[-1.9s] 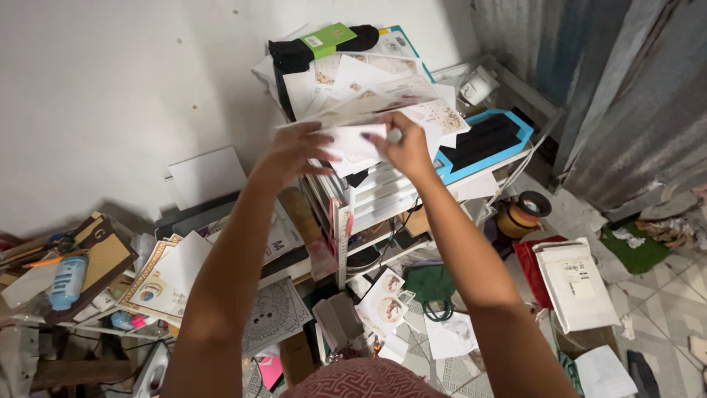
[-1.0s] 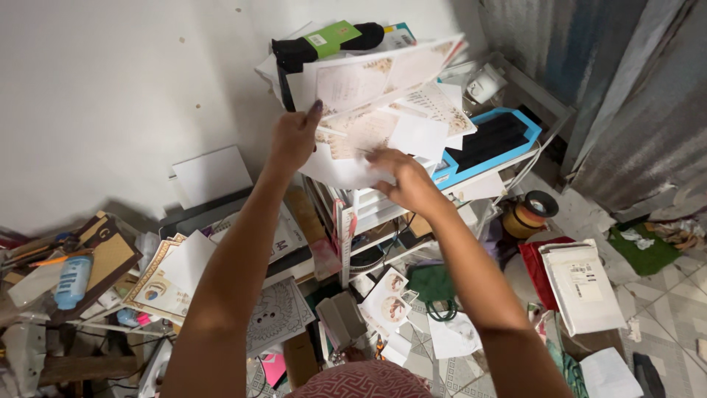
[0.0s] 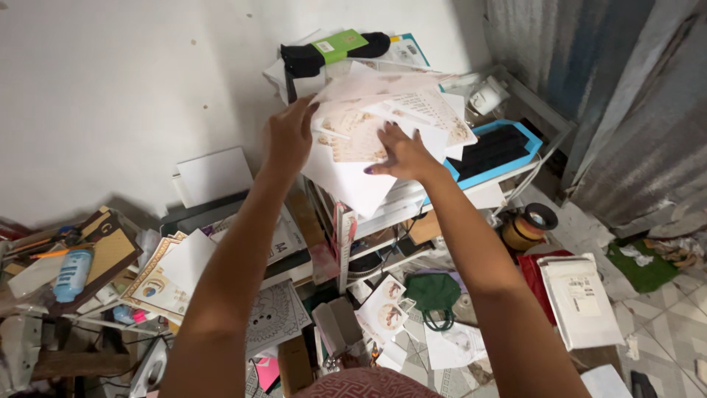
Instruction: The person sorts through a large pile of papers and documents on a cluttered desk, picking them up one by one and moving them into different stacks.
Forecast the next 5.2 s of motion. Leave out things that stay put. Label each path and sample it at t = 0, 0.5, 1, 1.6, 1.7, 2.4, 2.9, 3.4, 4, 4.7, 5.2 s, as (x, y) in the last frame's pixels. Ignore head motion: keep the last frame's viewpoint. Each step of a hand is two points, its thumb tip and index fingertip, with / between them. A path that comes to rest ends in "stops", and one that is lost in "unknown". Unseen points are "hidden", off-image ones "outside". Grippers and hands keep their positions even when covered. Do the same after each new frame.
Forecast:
bundle of floral invitation sheets: (370, 86) (310, 79) (348, 150) (372, 176) (354, 176) (198, 145) (255, 154) (329, 175) (223, 138) (233, 159) (273, 163)
small floral invitation card: (365, 133) (408, 106) (414, 104) (347, 187) (343, 181) hidden hidden hidden hidden hidden hidden
long sheet with one cream invitation: hidden hidden hidden hidden hidden (361, 141) (414, 87) (315, 119) (168, 166) (185, 184) (227, 183)
small peach patterned card: hidden (363, 163) (363, 163) (363, 163) (363, 163) (363, 163) (363, 163) (363, 158) (363, 153) (405, 134) (419, 161)
left hand: (315, 108)/(315, 97) (267, 120)/(260, 108) (324, 190)/(312, 178) (332, 173)/(340, 187) (318, 170)/(328, 173) (193, 187)/(180, 171) (235, 189)/(225, 173) (304, 179)/(298, 172) (200, 183)/(192, 174) (215, 199)/(204, 187) (255, 198)/(244, 187)
right hand: (371, 172)/(383, 127) (430, 106)/(420, 105) (428, 124)/(423, 112) (378, 202)/(350, 183) (386, 194)/(367, 167) (391, 186)/(395, 135) (468, 121)/(465, 114) (390, 173)/(381, 165) (366, 153)/(401, 132) (402, 146)/(405, 133) (422, 170)/(418, 163)

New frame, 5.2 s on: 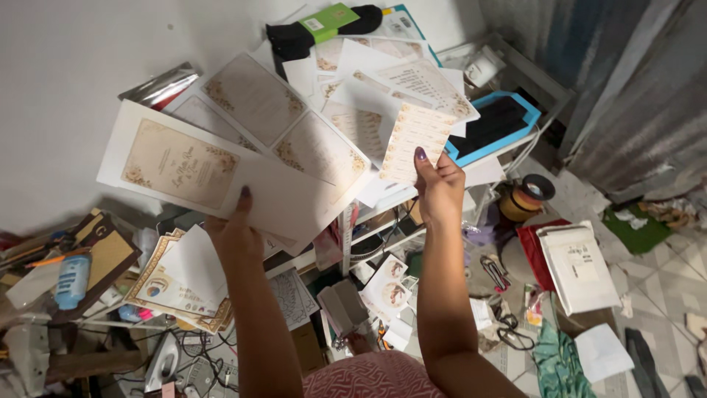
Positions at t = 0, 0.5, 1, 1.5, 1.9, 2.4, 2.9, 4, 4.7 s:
bundle of floral invitation sheets: (263, 153) (258, 152) (249, 154) (176, 158) (166, 169) (170, 173) (199, 164) (209, 161) (157, 198)
long sheet with one cream invitation: (215, 177) (210, 178) (205, 183) (131, 211) (127, 217) (131, 219) (163, 208) (170, 204) (123, 249)
small peach patterned card: (416, 144) (439, 169) (464, 167) (375, 121) (351, 130) (392, 119) (444, 158) (458, 174) (343, 121)
small peach patterned card: (359, 130) (359, 130) (359, 130) (359, 130) (337, 140) (380, 127) (440, 167) (463, 178) hidden
white sheet with one pink invitation: hidden hidden hidden hidden hidden (350, 130) (350, 130) (350, 130) (344, 156)
left hand: (246, 191)/(234, 180) (244, 194)/(229, 183) (236, 199)/(224, 188) (181, 214)/(162, 211) (174, 219)/(165, 215) (174, 223)/(166, 218) (206, 213)/(186, 206) (213, 209)/(201, 203) (171, 247)/(155, 250)
right hand: (420, 152)/(416, 144) (427, 160)/(420, 148) (443, 166)/(435, 160) (400, 120)/(398, 128) (337, 145)/(386, 117) (393, 124)/(410, 114) (443, 167)/(455, 155) (457, 177)/(458, 169) (355, 141)/(361, 121)

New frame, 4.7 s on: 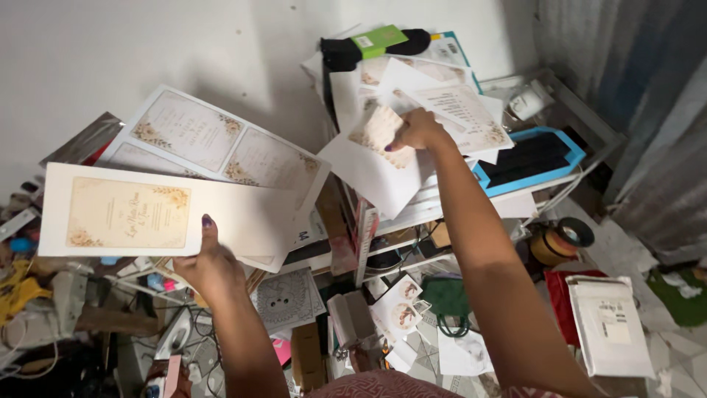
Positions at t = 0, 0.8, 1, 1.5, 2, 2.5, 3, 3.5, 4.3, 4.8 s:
bundle of floral invitation sheets: (204, 175) (325, 135) (356, 133) (375, 149) (352, 174) (239, 100) (318, 171) (312, 180) (76, 245) (5, 317)
long sheet with one cream invitation: (168, 216) (276, 154) (331, 154) (356, 153) (335, 180) hidden hidden hidden hidden hidden
small peach patterned card: (382, 129) (503, 123) (461, 210) (463, 186) (405, 156) (467, 184) (426, 195) (427, 190) (305, 258) (215, 253)
white sheet with one pink invitation: (378, 164) (440, 110) (460, 125) (361, 128) (279, 130) (210, 132) hidden hidden (57, 275) outside
left hand: (209, 221)/(195, 222) (303, 171)/(285, 164) (344, 166)/(330, 154) (357, 162)/(348, 152) (338, 173)/(324, 173) (207, 137)/(214, 129) (274, 169)/(277, 160) (277, 189)/(285, 169) (71, 284)/(77, 253) (26, 347)/(26, 319)
right hand: (391, 151)/(400, 132) (480, 124)/(492, 119) (465, 175)/(477, 182) (464, 162)/(469, 172) (388, 168)/(398, 159) (456, 191)/(463, 180) (398, 201)/(399, 189) (400, 205)/(401, 192) (330, 262)/(334, 240) (288, 240)/(295, 240)

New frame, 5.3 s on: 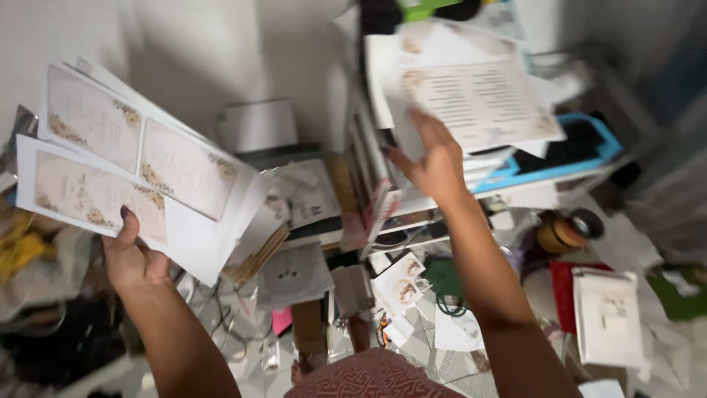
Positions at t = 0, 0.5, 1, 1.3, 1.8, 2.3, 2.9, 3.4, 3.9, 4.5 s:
bundle of floral invitation sheets: (144, 171) (205, 150) (210, 150) (218, 164) (243, 158) (354, 205) (353, 194) (303, 176) (303, 160) (328, 193)
white sheet with one pink invitation: (122, 208) (182, 180) (179, 169) (193, 162) (220, 157) (331, 197) (324, 165) (289, 170) (279, 152) hidden
floral RSVP list sheet: (475, 105) (475, 105) (457, 118) (462, 100) (472, 75) (412, 160) (407, 154) (466, 158) (437, 203) (360, 203)
left hand: (134, 213)/(115, 193) (186, 188)/(179, 163) (193, 184)/(169, 157) (187, 175)/(161, 128) (225, 178)/(234, 162) (316, 165)/(340, 185) (345, 185)/(340, 178) (300, 190)/(299, 184) (289, 185)/(293, 170) (289, 190)/(300, 191)
right hand: (388, 152)/(405, 120) (460, 191)/(462, 162) (487, 157)/(475, 144) (495, 135)/(491, 127) (516, 89)/(514, 88) (444, 199)/(436, 195) (438, 183)/(441, 184) (499, 182)/(505, 174) (513, 194)/(505, 172) (416, 184)/(401, 158)

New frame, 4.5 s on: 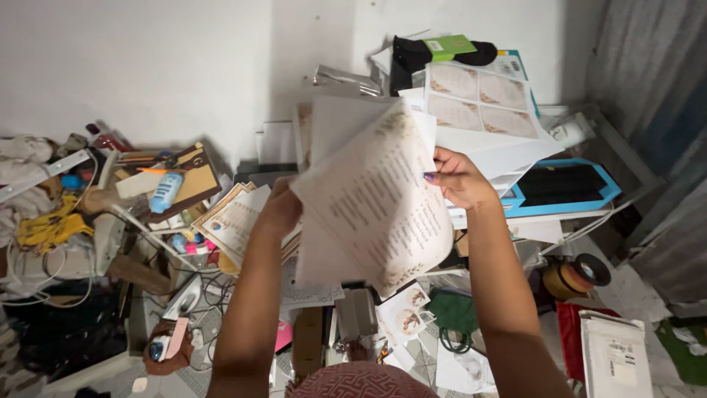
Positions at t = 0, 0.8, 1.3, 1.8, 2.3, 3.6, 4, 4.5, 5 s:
bundle of floral invitation sheets: (348, 188) (354, 177) (342, 166) (340, 162) (325, 149) (416, 160) (421, 162) (427, 157) (425, 155)
floral RSVP list sheet: (376, 199) (357, 175) (344, 164) (343, 162) (330, 144) (429, 147) (446, 149) stops
left hand: (314, 180)/(322, 185) (319, 188)/(314, 188) (308, 179)/(308, 179) (307, 176)/(310, 174) (295, 173)/(297, 167) (399, 162)/(399, 160) (400, 165)/(406, 166) (407, 176)/(402, 176) (417, 178)/(412, 171)
right hand: (428, 180)/(416, 157) (409, 166)/(420, 154) (400, 170)/(401, 149) (398, 163)/(408, 162) (478, 133)/(479, 137) (445, 174)/(470, 131) (427, 204)/(433, 183) (448, 204)/(451, 200) (427, 202)/(440, 184)

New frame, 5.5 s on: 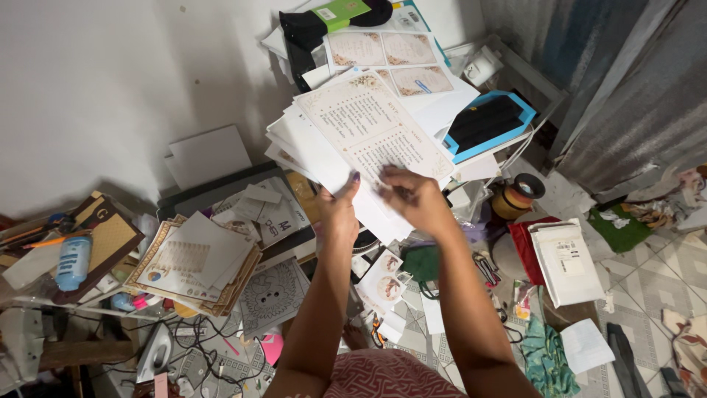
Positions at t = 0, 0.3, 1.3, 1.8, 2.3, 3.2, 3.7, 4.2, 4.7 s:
bundle of floral invitation sheets: (357, 151) (351, 157) (350, 161) (351, 158) (348, 158) (347, 162) stops
floral RSVP list sheet: (373, 134) (390, 122) (397, 124) (387, 130) (389, 129) (369, 120) (376, 128) (381, 121) (385, 124)
right hand: (383, 195)/(385, 179) (422, 165)/(416, 162) (421, 164)/(413, 166) (390, 193)/(393, 175) (385, 194)/(392, 179) (406, 171)/(401, 166) (408, 177)/(394, 168) (407, 178)/(397, 164) (412, 186)/(396, 169)

